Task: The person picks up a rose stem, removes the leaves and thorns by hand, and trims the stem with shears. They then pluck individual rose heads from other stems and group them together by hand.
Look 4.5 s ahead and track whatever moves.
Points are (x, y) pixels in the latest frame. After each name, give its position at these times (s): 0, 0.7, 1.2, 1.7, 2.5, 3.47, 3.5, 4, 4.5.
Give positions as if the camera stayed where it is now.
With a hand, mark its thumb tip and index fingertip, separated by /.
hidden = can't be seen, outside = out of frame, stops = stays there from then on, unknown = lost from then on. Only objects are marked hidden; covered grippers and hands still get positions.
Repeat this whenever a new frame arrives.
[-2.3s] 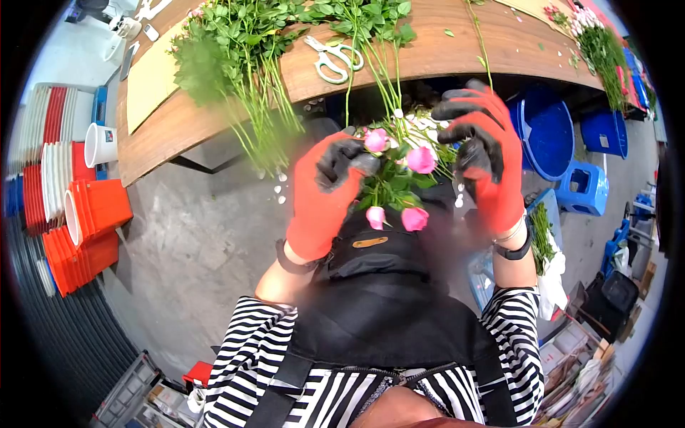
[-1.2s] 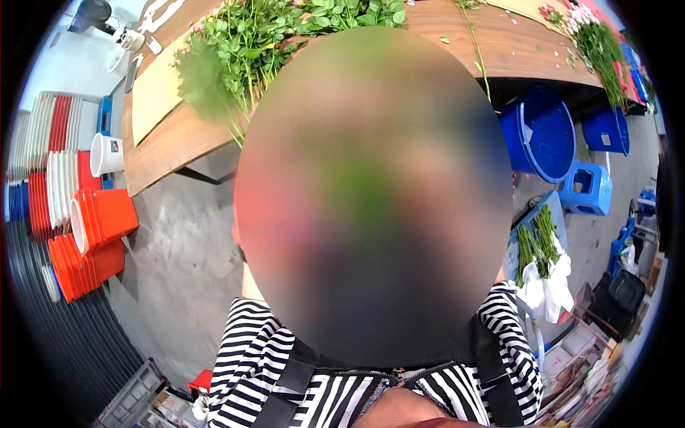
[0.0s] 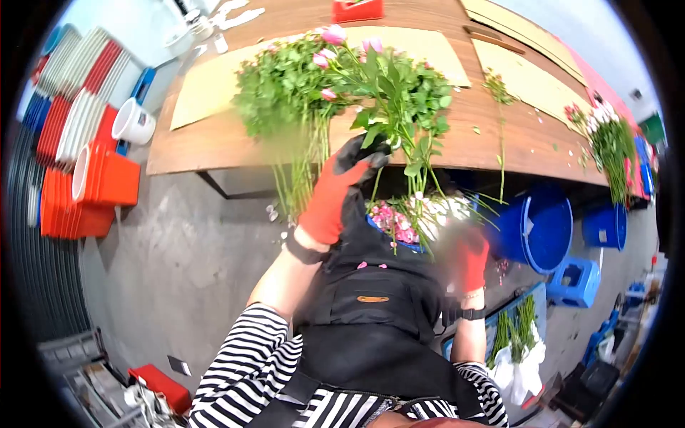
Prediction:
pink spray rose stem with four blooms: (394, 105) (456, 107) (503, 114) stops
pale pink spray rose stem with three blooms: hidden hidden (436, 129) (460, 97) (388, 182) (392, 223) (395, 226) (399, 237) (403, 238)
left hand: (370, 158)/(376, 137) (379, 168)/(386, 151) (369, 194)/(367, 186) (410, 243)/(415, 227) (363, 182)/(360, 167) (374, 219)/(380, 196) (377, 223)/(385, 200) (390, 233)/(395, 209) (391, 227)/(398, 213)
right hand: (455, 243)/(456, 229) (472, 233)/(477, 219) (450, 180)/(459, 166) (447, 155)/(438, 150) (415, 231)/(413, 199) (425, 223)/(434, 188) (425, 221)/(432, 186) (409, 232)/(415, 200) (428, 215)/(425, 196)

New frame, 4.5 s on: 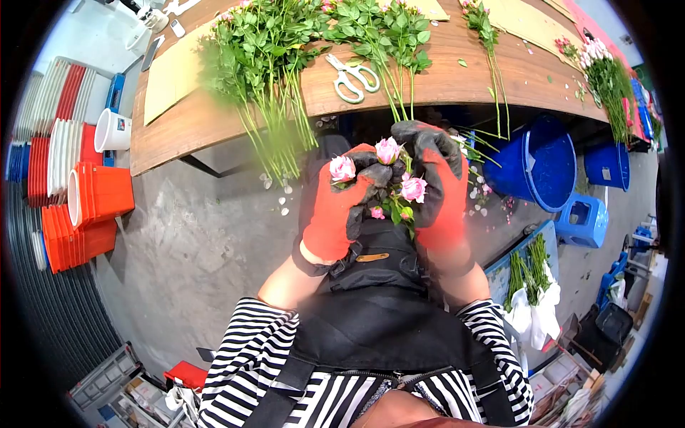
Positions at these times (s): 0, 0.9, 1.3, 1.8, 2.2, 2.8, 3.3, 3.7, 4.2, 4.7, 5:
left hand: (372, 174)/(379, 157) (381, 179)/(377, 155) (378, 187)/(371, 157) (377, 179)/(364, 156) (379, 178)/(371, 157) (381, 181)/(368, 157) (371, 166)/(368, 147) (379, 173)/(375, 150) (387, 179)/(385, 157) (376, 167)/(379, 143) (394, 179)/(401, 150)
right hand: (413, 154)/(406, 132) (399, 173)/(403, 142) (409, 151)/(411, 128) (387, 176)/(402, 154) (395, 163)/(402, 145) (390, 175)/(401, 144) (424, 156)/(425, 125) (406, 178)/(414, 135) (411, 167)/(415, 136) (387, 199)/(411, 147) (403, 183)/(420, 141)

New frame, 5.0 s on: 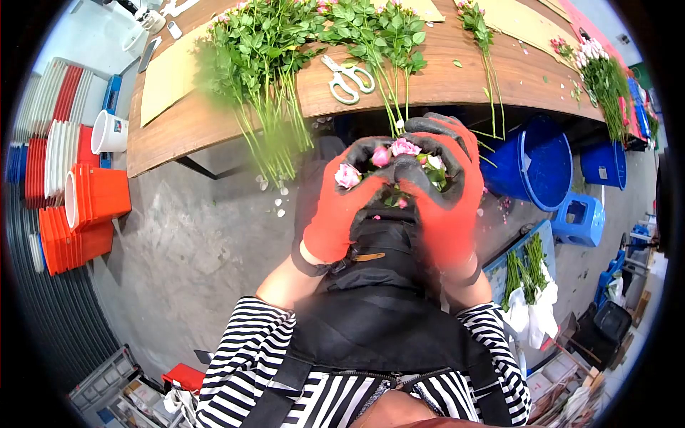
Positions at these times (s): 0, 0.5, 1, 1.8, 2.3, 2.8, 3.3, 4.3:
pale pink spray rose stem with three blooms: (389, 173) (386, 172) (384, 175) (390, 174) (384, 175) (386, 172) (389, 174) (406, 139)
left hand: (388, 178)/(395, 149) (382, 171)/(373, 145) (384, 179)/(378, 157) (383, 175)/(384, 150) (386, 178)/(378, 156) (382, 176)/(381, 150) (388, 179)/(385, 154) (378, 153)/(362, 116)
right hand: (397, 181)/(414, 140) (412, 164)/(417, 130) (404, 170)/(410, 146) (412, 163)/(410, 138) (397, 178)/(410, 141) (409, 165)/(417, 135) (408, 159)/(417, 136) (407, 180)/(413, 146)

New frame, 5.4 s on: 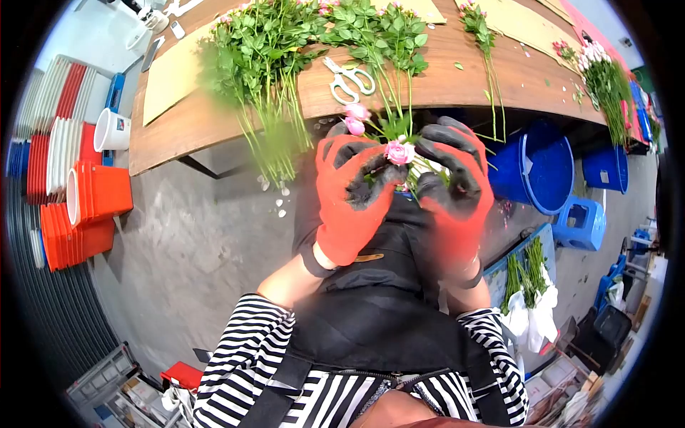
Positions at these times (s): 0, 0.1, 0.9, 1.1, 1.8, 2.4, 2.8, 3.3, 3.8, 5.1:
pale pink spray rose stem with three blooms: (390, 146) (396, 147) (403, 155) (405, 152) (400, 150) (391, 149) (397, 155) (408, 168) (393, 159) (392, 154)
left hand: (389, 182)/(387, 152) (393, 185)/(392, 157) (399, 195)/(402, 168) (397, 190)/(397, 164) (395, 186)/(398, 160) (395, 195)/(405, 170) (394, 199)/(408, 183) (396, 215)/(419, 205) (386, 187)/(380, 167) (364, 157)/(353, 113)
right hand: (415, 189)/(424, 153) (406, 186)/(415, 149) (421, 180)/(424, 142) (437, 157)/(434, 130) (413, 182)/(424, 149) (429, 187)/(425, 164) (443, 199)/(439, 156) (445, 196)/(434, 175) (414, 196)/(427, 161) (409, 171)/(406, 142)

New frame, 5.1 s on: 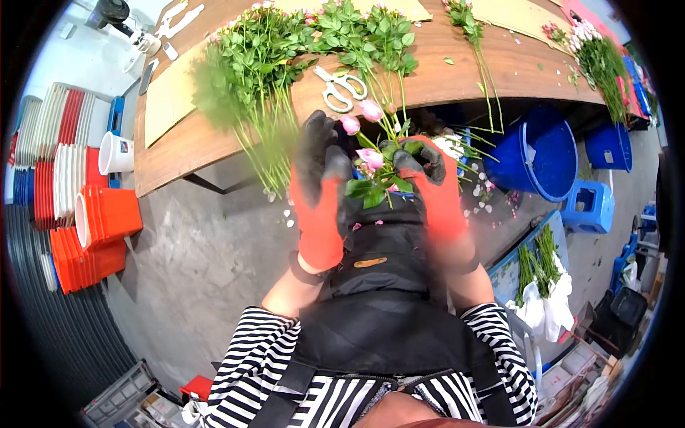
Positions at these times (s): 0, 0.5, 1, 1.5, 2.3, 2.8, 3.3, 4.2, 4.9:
pale pink spray rose stem with three blooms: (383, 158) (375, 172) (387, 173) (332, 157) (429, 21) hidden hidden hidden hidden
spray rose stem with large bright pink blooms: hidden hidden hidden hidden hidden (378, 70) (399, 42) (335, 138) (283, 138)
left hand: (351, 165)/(336, 123) (369, 182)/(357, 157) (382, 180)/(378, 156) (314, 154)/(294, 124) (252, 126)/(267, 107) (332, 178)/(338, 161) (328, 171)/(337, 159) (308, 138)/(304, 119) (255, 135)/(249, 121)
right hand: (401, 173)/(396, 145) (399, 182)/(414, 134) (394, 162)/(402, 128) (415, 167)/(430, 139) (476, 149)/(477, 132) (410, 119)/(419, 120) (426, 121)/(434, 112) (412, 203)/(425, 166) (387, 196)/(388, 169)

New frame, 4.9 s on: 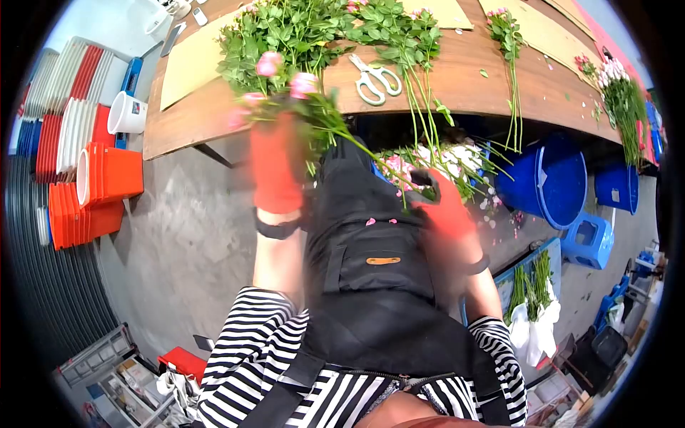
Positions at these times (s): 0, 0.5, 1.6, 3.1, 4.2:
spray rose stem with large bright pink blooms: (321, 120) (381, 135) (377, 135) (394, 120) (436, 203)
left hand: (293, 112)/(286, 96) (393, 157)/(380, 133) (363, 154)/(349, 133) (383, 162)/(374, 137) (416, 210)/(421, 175)
right hand: (411, 197)/(415, 170) (413, 181)/(414, 154) (433, 157)/(430, 146) (400, 165)/(394, 144) (447, 193)/(421, 140)

